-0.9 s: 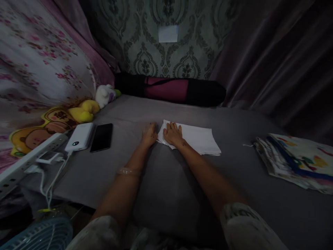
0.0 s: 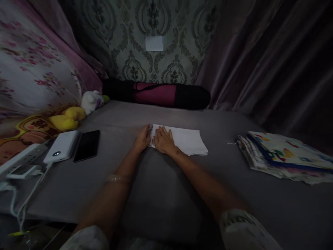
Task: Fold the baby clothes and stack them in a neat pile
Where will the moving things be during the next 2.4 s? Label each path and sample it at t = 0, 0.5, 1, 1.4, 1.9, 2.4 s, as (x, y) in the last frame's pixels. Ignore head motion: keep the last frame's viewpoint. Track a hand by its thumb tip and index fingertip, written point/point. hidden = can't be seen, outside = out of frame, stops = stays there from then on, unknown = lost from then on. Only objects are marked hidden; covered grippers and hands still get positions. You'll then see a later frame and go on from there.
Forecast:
left hand: (149, 132)/(150, 125) (157, 136)/(157, 128) (162, 141)/(160, 134) (162, 142)/(160, 134) (165, 140)/(164, 134) (173, 146)/(171, 136)
right hand: (155, 136)/(156, 129) (167, 132)/(168, 126) (170, 136)/(172, 130) (181, 135)/(185, 130) (191, 134)/(193, 129) (184, 141)/(187, 133)

